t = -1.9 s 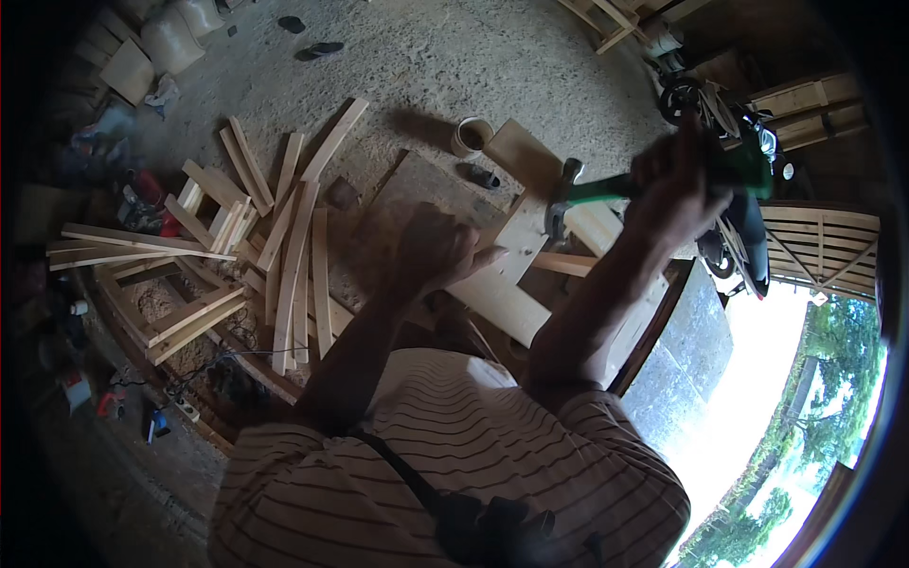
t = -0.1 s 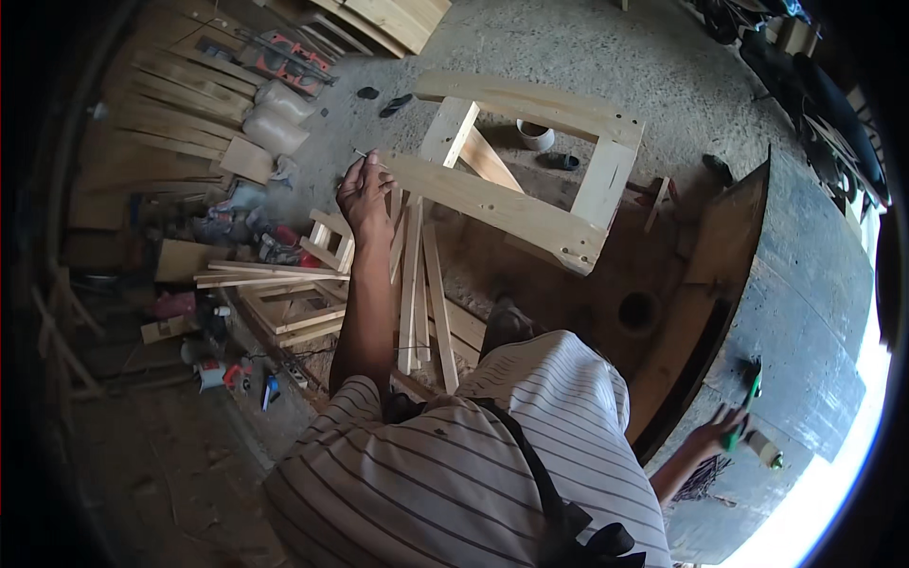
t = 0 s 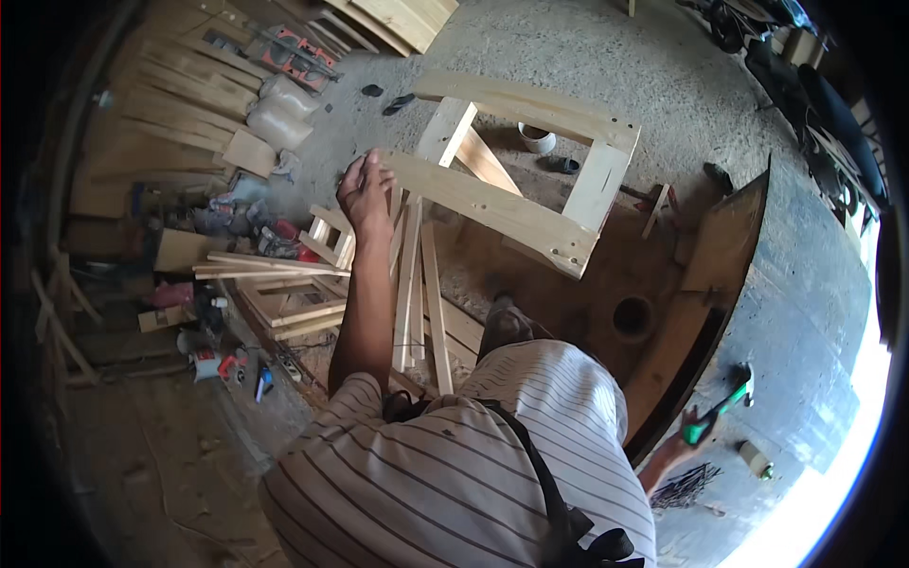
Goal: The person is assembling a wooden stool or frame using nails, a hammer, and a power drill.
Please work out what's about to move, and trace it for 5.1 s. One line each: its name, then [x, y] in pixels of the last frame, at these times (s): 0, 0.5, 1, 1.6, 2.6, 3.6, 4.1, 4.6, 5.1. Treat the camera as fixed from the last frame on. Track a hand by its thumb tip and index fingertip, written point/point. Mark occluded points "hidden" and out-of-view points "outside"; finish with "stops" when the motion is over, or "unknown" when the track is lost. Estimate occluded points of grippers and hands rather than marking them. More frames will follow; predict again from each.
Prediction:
green-handled claw hammer: [729, 400] [716, 396] [764, 261] [496, 11] [473, 7] [471, 85] [473, 21] [502, 11] [486, 93]
steel nail: [359, 153] [440, 110] [442, 115] [443, 117] [444, 118] stops
left hand: [375, 153]/[377, 150] [448, 119]/[447, 116] [455, 123]/[454, 122] [454, 124]/[451, 121] [460, 122]/[453, 121] [460, 123]/[432, 122] [463, 125]/[437, 126] [403, 176]/[381, 178] unknown
right hand: [697, 417]/[721, 416] [724, 380]/[713, 386] [752, 270]/[749, 265] [535, 47]/outside [522, 40]/[486, 2] [502, 82]/[469, 56] [509, 59]/[477, 22] [538, 39]/outside [529, 94]/[496, 74]

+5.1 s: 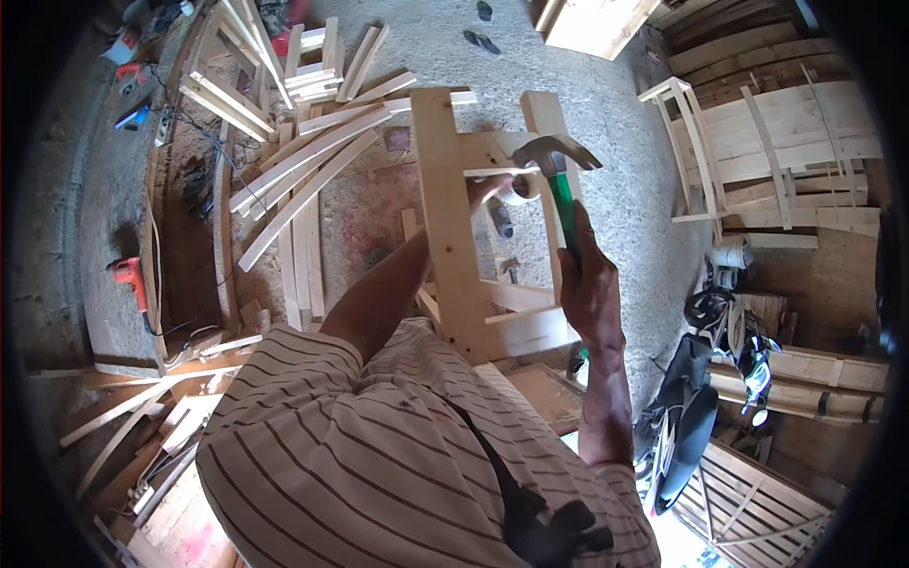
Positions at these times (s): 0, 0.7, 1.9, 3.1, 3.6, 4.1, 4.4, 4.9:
green-handled claw hammer: [564, 203] [667, 183] [796, 288] [530, 472] [351, 495] [355, 504] [345, 513] [367, 481]
right hand: [581, 249]/[589, 208] [652, 245]/[657, 225] [677, 248]/[693, 216] [529, 455]/[529, 450] [350, 489]/[345, 493] [357, 496]/[349, 498] [351, 508]/[347, 506] [361, 465]/[371, 466]

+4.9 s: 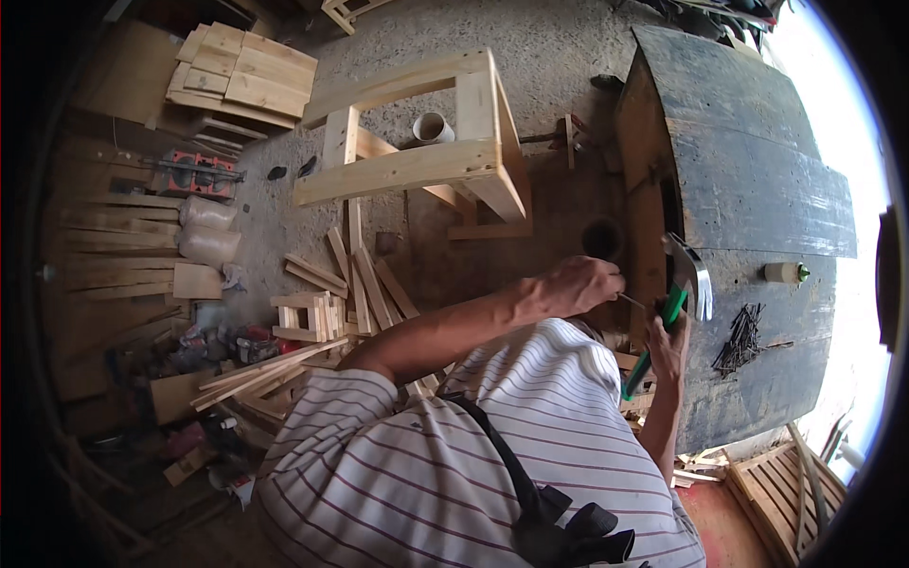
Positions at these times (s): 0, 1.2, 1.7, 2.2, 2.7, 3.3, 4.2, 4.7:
green-handled claw hammer: [670, 310] [284, 34] [379, 102] [369, 82] [341, 139] [552, 166] [514, 194] [657, 235]
long steel nail: [632, 301] [346, 148] [349, 147] [350, 134] [359, 134] [443, 162] [466, 169] [485, 165]
left hand: [611, 297]/[618, 291] [342, 160]/[337, 165] [344, 157]/[342, 162] [346, 147]/[342, 152] [354, 146]/[350, 150] [425, 164]/[420, 165] [453, 175]/[446, 175] [469, 167]/[460, 165]
right hand: [649, 311]/[654, 300] [273, 65]/[289, 23] [395, 133]/[391, 97] [373, 111]/[381, 71] [361, 143]/[351, 113] [538, 207]/[554, 160] [533, 241]/[543, 201] [617, 277]/[662, 240]

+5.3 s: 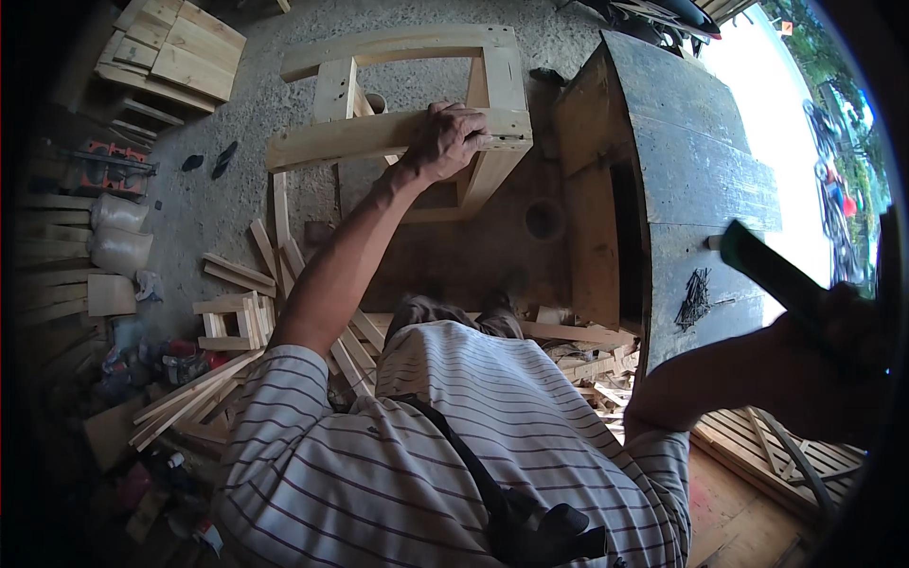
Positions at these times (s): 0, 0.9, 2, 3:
green-handled claw hammer: [838, 315] [669, 165] [617, 28] [577, 68]
long steel nail: [501, 136] [469, 34] [472, 32] [478, 42]
left hand: [490, 139]/[479, 136] [459, 35]/[450, 34] [457, 35]/[452, 39] [468, 45]/[460, 42]
right hand: [854, 331]/[864, 295] [654, 186]/[667, 164] [622, 62]/[621, 34] [581, 87]/[582, 59]

